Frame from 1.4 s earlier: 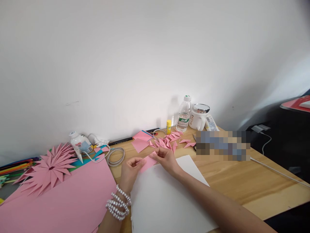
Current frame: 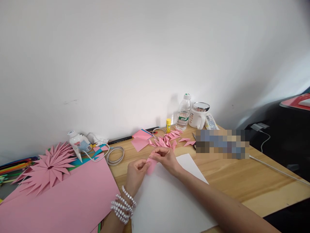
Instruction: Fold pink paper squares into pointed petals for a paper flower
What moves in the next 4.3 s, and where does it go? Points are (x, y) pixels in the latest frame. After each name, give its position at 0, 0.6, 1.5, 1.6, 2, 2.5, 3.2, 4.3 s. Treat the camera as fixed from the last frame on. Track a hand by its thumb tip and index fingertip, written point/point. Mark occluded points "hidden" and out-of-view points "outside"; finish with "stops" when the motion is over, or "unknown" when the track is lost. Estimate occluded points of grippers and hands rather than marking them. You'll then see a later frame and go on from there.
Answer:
small pink paper piece: (151, 166) (151, 160) (151, 165) (151, 165) (152, 166) (146, 162) (145, 159) (147, 168)
left hand: (152, 163)/(153, 167) (148, 162)/(150, 164) (151, 162)/(152, 167) (152, 164)/(152, 168) (154, 166)/(152, 171) (149, 161)/(149, 165) (144, 158)/(147, 162) (149, 160)/(148, 164)

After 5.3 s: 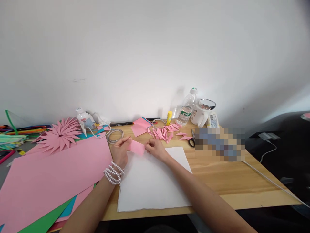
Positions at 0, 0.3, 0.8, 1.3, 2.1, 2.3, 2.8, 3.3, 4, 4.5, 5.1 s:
small pink paper piece: (137, 148) (134, 145) (137, 142) (135, 139) (144, 145) (145, 142) (143, 149) stops
left hand: (131, 139)/(129, 137) (128, 137)/(126, 136) (134, 139)/(131, 132) (139, 143)/(136, 134) (140, 145)/(143, 139) (139, 147)/(145, 141) (140, 143)/(143, 140) (142, 144)/(144, 142) (141, 142)/(142, 142) stops
right hand: (147, 147)/(147, 149) (146, 145)/(144, 143) (140, 151)/(140, 143) (142, 146)/(141, 142) (149, 137)/(149, 141) (153, 132)/(148, 136) (144, 144)/(146, 135) (145, 143)/(144, 138) (144, 144)/(145, 142) (144, 144)/(146, 140) (145, 143)/(151, 140)

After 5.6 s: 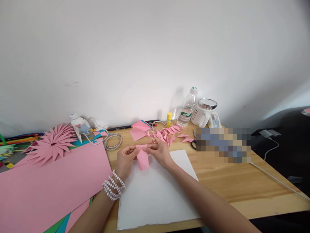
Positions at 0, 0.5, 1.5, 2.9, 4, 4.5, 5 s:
small pink paper piece: (142, 157) (142, 157) (145, 152) (145, 152) (143, 148) (141, 147) (145, 150)
left hand: (141, 149)/(140, 148) (141, 149)/(140, 149) (149, 156)/(150, 155) (150, 158)/(149, 155) (147, 154)/(146, 153) (143, 151)/(145, 149) (144, 154)/(147, 153)
right hand: (145, 149)/(150, 145) (145, 149)/(145, 146) (149, 143)/(150, 142) (148, 144)/(149, 140) (149, 143)/(150, 144) (149, 146)/(144, 147) (145, 151)/(147, 142)

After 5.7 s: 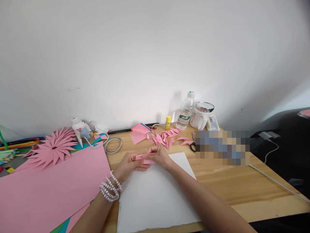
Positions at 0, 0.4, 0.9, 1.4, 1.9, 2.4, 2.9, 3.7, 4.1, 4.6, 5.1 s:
small pink paper piece: (146, 158) (144, 156) (143, 152) (144, 153) (144, 155) (145, 155) (143, 156) (142, 154) (143, 154) (143, 156) (135, 147)
left hand: (146, 161)/(149, 160) (144, 158)/(148, 157) (144, 156)/(145, 154) (144, 155)/(143, 155) (143, 153)/(143, 152) (143, 154)/(143, 154) (143, 154)/(143, 154) (135, 152)/(134, 151) (141, 151)/(142, 152) (142, 152)/(142, 154) (132, 146)/(132, 146)
right hand: (143, 157)/(148, 158) (146, 153)/(150, 153) (146, 156)/(145, 152) (145, 157)/(145, 155) (145, 158)/(148, 155) (144, 161)/(146, 156) (143, 157)/(147, 156) (146, 149)/(149, 152) (144, 149)/(147, 151) (148, 152)/(145, 153) (151, 142)/(151, 145)

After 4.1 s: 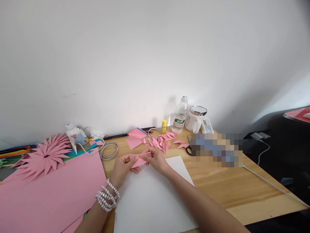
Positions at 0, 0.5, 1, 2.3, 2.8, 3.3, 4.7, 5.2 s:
small pink paper piece: (139, 160) (140, 162) (132, 152) (139, 158) (139, 158) (142, 158) stops
left hand: (138, 157)/(139, 157) (139, 158)/(139, 160) (129, 152)/(129, 152) (138, 158)/(140, 159) (139, 159)/(139, 161) (139, 159)/(138, 163) (141, 161)/(137, 164) (140, 160)/(139, 162)
right hand: (141, 155)/(144, 157) (145, 157)/(142, 159) (148, 147)/(148, 150) (142, 159)/(141, 154) (141, 160)/(142, 155) (142, 160)/(147, 155) (142, 161)/(146, 149) (141, 162)/(146, 151)

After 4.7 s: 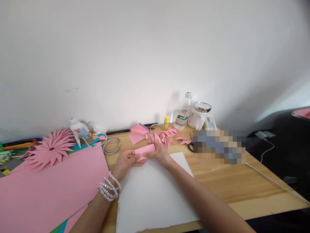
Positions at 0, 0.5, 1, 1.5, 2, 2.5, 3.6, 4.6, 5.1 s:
small pink paper piece: (145, 151) (145, 152) (144, 155) (144, 159) (143, 163) (143, 165) (143, 161) (144, 152) (146, 149)
left hand: (142, 155)/(138, 158) (142, 154)/(141, 157) (143, 157)/(138, 159) (144, 159)/(139, 162) (145, 161)/(141, 165) (146, 164)/(144, 167) (142, 159)/(136, 163) (140, 153)/(139, 154) (133, 149)/(134, 150)
right hand: (143, 156)/(147, 144) (143, 156)/(148, 146) (143, 156)/(145, 152) (142, 156)/(143, 157) (141, 159)/(141, 160) (143, 160)/(143, 161) (146, 156)/(145, 158) (143, 154)/(146, 144) (145, 151)/(149, 144)

